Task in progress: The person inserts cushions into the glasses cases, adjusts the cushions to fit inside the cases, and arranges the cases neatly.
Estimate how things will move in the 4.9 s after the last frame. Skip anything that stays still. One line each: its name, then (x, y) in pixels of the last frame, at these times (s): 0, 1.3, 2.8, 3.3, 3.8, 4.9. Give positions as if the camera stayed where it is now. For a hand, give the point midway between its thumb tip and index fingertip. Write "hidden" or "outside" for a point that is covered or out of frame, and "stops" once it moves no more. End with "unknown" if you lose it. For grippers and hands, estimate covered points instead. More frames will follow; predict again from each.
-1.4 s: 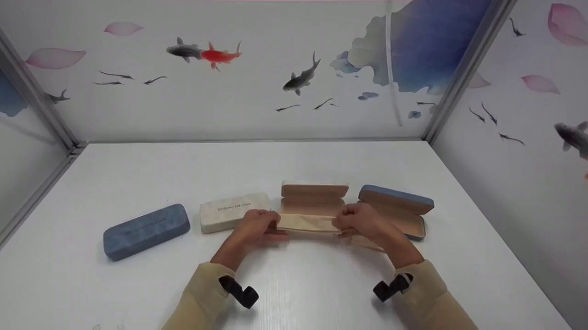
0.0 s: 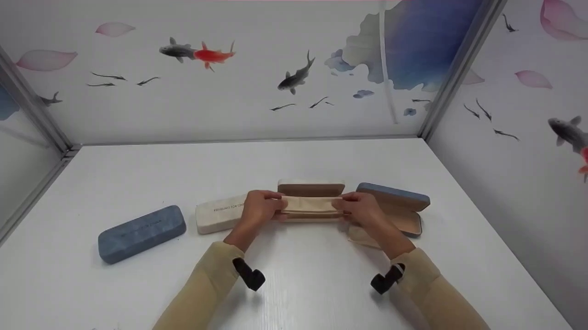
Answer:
left hand: (289, 200) (290, 200) (286, 185) (284, 181) (285, 187) (289, 198)

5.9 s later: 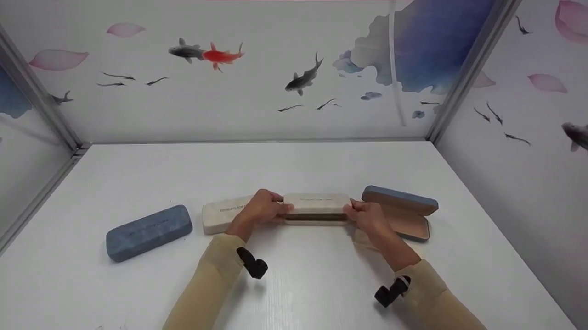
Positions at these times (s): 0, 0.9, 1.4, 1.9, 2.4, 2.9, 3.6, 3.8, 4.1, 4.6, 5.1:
cream cloth cushion: (366, 241) (366, 241) (366, 241) (366, 241) (366, 241) (366, 241) (366, 241) (366, 241) (392, 246) stops
left hand: (292, 205) (291, 207) (291, 208) (290, 204) (302, 199) (329, 207) (361, 226) (362, 228) (364, 229) (365, 238) (366, 234)
right hand: (350, 205) (352, 208) (352, 209) (350, 209) (364, 210) (388, 219) (416, 234) (417, 239) (420, 242) (419, 253) (419, 251)

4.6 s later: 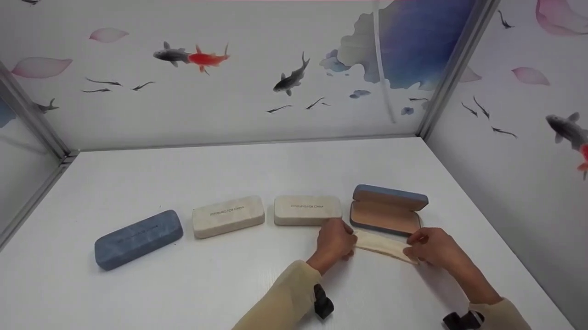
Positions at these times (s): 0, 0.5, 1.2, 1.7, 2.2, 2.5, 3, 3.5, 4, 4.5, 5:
cream cloth cushion: (383, 245) (381, 244) (381, 234) (382, 228) (384, 221) stops
left hand: (357, 236) (357, 232) (356, 223) (358, 211) (361, 208) (364, 208) (363, 203) (364, 203) (360, 204) (359, 206) (356, 196)
right hand: (410, 249) (410, 247) (405, 230) (407, 224) (415, 219) (417, 216) (417, 215) (418, 214) (417, 215) (417, 215) (431, 208)

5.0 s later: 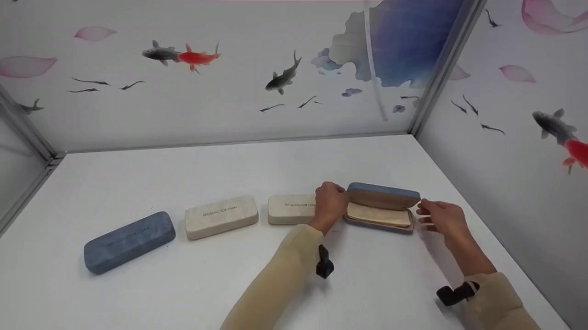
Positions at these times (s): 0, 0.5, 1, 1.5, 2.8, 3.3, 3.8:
left hand: (349, 193) (360, 190) (361, 191) (359, 197) (360, 208) (353, 214) unknown
right hand: (423, 204) (420, 196) (414, 197) (414, 202) (414, 210) (413, 216) unknown

